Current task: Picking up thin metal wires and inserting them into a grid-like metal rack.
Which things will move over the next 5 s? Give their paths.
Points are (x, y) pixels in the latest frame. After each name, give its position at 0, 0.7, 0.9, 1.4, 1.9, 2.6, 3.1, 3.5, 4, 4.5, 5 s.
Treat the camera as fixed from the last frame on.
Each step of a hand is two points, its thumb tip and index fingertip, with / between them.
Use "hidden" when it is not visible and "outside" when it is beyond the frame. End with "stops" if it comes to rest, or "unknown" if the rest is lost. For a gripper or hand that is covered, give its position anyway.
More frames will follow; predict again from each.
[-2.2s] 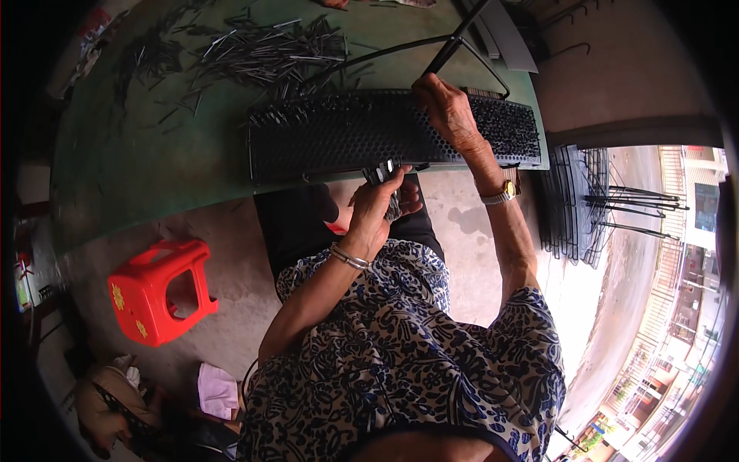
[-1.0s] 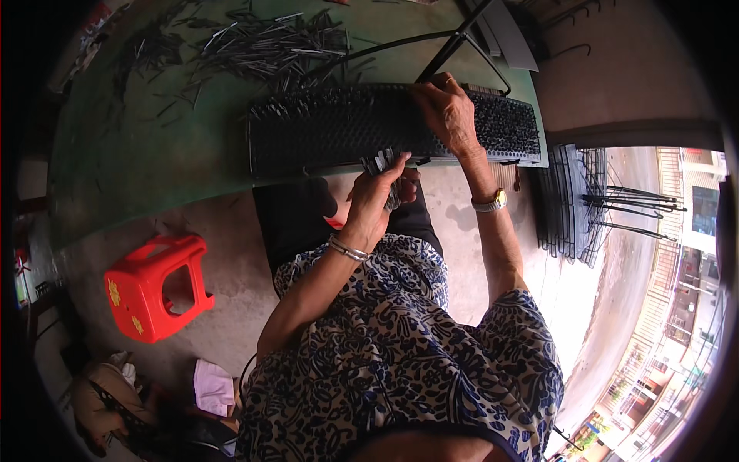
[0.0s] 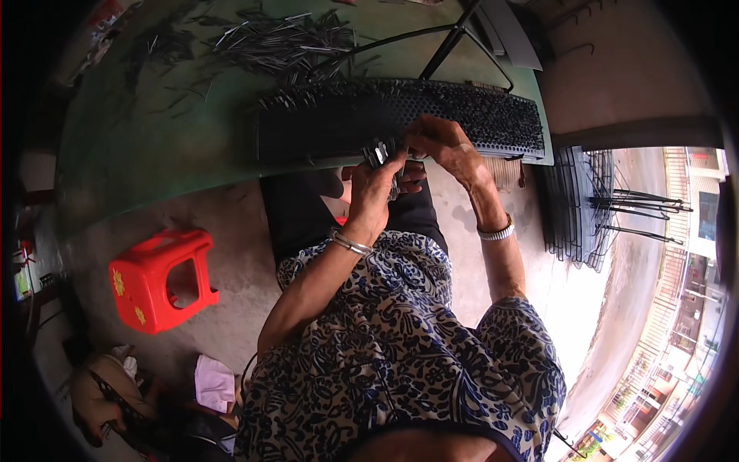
bundle of thin metal wires: (382, 162) (386, 161) (385, 159) (383, 164) (378, 166) (370, 163) (380, 163) (369, 153) (391, 173) (380, 153) (372, 170)
left hand: (402, 148)/(410, 148) (396, 147)/(407, 148) (396, 145)/(408, 146) (397, 154)/(410, 161) (396, 155)/(408, 163) (388, 150)/(394, 156) (398, 157)/(403, 161) (388, 142)/(396, 148) (398, 154)/(411, 156) (396, 143)/(406, 148) (390, 161)/(395, 171)
right hand: (411, 139)/(409, 139) (416, 84)/(417, 81) (414, 82)/(414, 79) (408, 90)/(406, 81) (413, 96)/(411, 86) (401, 119)/(404, 118) (408, 144)/(409, 144) (421, 119)/(419, 118) (436, 88)/(433, 83) (414, 124)/(412, 126) (401, 101)/(407, 98)

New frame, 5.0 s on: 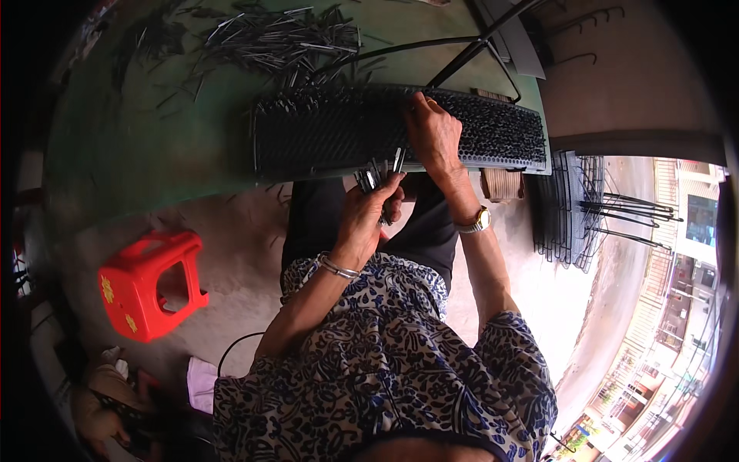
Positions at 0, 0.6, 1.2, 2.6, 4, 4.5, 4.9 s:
bundle of thin metal wires: (376, 181) (376, 185) (375, 180) (383, 172) (395, 174) (390, 169) (388, 167)
left hand: (396, 173)/(401, 183) (393, 177)/(400, 181) (397, 175)/(400, 188) (400, 163)/(407, 171) (412, 161)/(420, 165) stops
right hand: (407, 108)/(414, 105) (408, 109)/(412, 102) (410, 109)/(412, 100) (448, 101)/(447, 98) (443, 95)/(447, 95) (424, 98)/(429, 94) (428, 126)/(428, 126)

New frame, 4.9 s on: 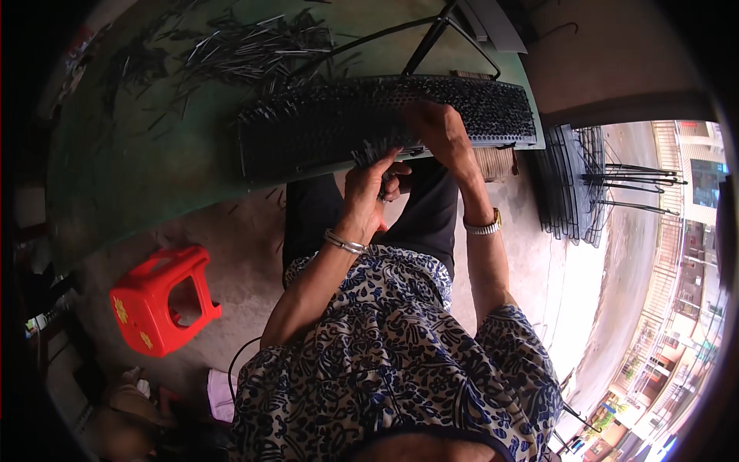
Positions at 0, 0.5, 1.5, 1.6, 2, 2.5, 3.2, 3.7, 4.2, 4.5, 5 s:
bundle of thin metal wires: (374, 158) (384, 169) (377, 154) (377, 153) (387, 155) (387, 153) (384, 154) (390, 165) (385, 162) (383, 159) (382, 152)
right hand: (409, 113)/(409, 113) (434, 83)/(436, 80) (410, 137)/(409, 136) (417, 129)/(418, 127) (430, 79)/(435, 77) (427, 80)/(430, 79) (413, 141)/(410, 141) (439, 87)/(445, 85) (422, 87)/(423, 80) (423, 87)/(423, 80) (409, 143)/(404, 136)

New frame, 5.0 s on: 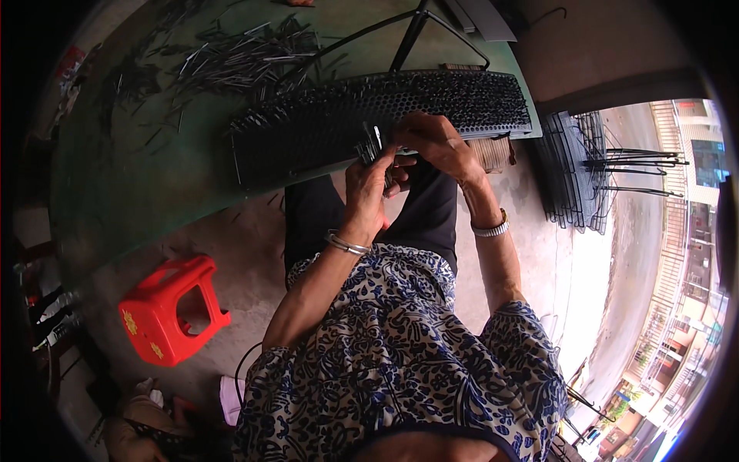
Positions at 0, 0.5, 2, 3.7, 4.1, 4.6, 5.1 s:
bundle of thin metal wires: (373, 151) (379, 154) (381, 153) (385, 164) (385, 164) (387, 161) (393, 164)
left hand: (393, 145)/(401, 150) (399, 150)/(406, 157) (400, 146)/(412, 150) (396, 151)/(409, 156) (398, 153)/(411, 158) (405, 153)/(418, 156) (414, 158)/(424, 160)
right hand: (400, 139)/(394, 133) (409, 131)/(405, 135) (420, 85)/(421, 77) (446, 88)/(447, 88) (444, 89)/(442, 87) (433, 97)/(431, 91) (417, 144)/(409, 135)

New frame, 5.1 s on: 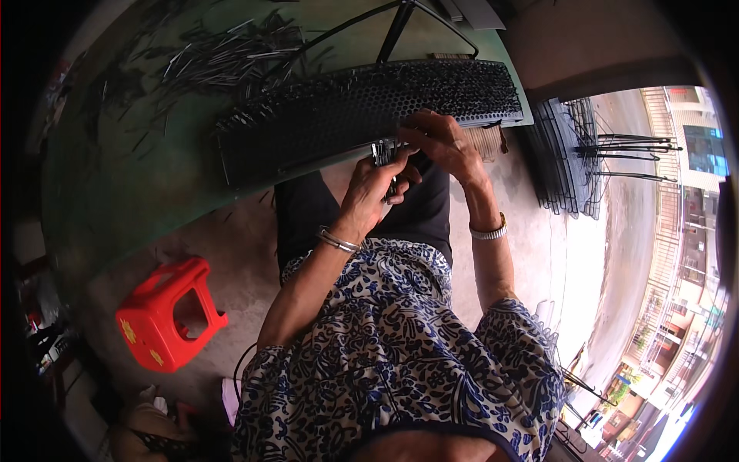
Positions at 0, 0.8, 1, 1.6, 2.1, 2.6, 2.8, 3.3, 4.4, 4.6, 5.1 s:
left hand: (407, 150)/(417, 151) (403, 149)/(412, 153) (397, 145)/(408, 147) (399, 144)/(411, 149) (407, 150)/(417, 155) (392, 143)/(402, 146) (393, 143)/(404, 148) (402, 147)/(408, 151) (409, 155)/(423, 162) (410, 156)/(425, 163) (401, 152)/(414, 157)
right hand: (410, 136)/(401, 126) (444, 104)/(439, 104) (450, 91)/(449, 88) (438, 91)/(439, 90) (419, 140)/(417, 134) (450, 102)/(451, 99) (439, 104)/(445, 103) (441, 122)/(440, 119) (438, 99)/(436, 97) (434, 104)/(435, 98) (456, 112)/(458, 111)

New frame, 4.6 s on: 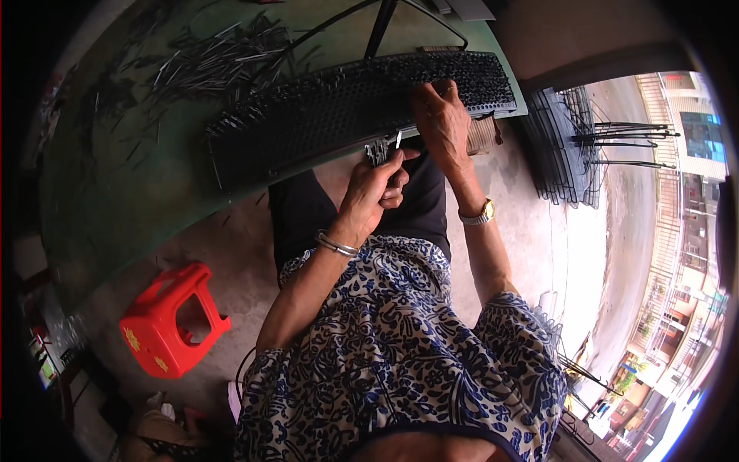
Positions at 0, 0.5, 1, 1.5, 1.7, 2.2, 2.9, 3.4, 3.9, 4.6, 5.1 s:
bundle of thin metal wires: (379, 155) (372, 159) (367, 157) (375, 156) (367, 161) (379, 166) (375, 159) (372, 157) (372, 156) (354, 149) (351, 151)
left hand: (399, 151)/(415, 158) (390, 148)/(404, 152) (379, 132)/(395, 122) (388, 133)/(395, 124) (383, 139)/(394, 141) (396, 150)/(406, 162) (393, 148)/(408, 155) (394, 150)/(405, 158) (399, 152)/(406, 162) (381, 144)/(388, 146) (376, 142)/(385, 146)
right hand: (421, 98)/(422, 92) (443, 104)/(445, 103) (422, 107)/(425, 98) (407, 156)/(404, 160) (451, 115)/(447, 114) (448, 100)/(448, 98) (432, 105)/(429, 98) (410, 138)/(409, 132) (399, 141)/(397, 145) (391, 125)/(392, 128) (387, 131)/(387, 130)

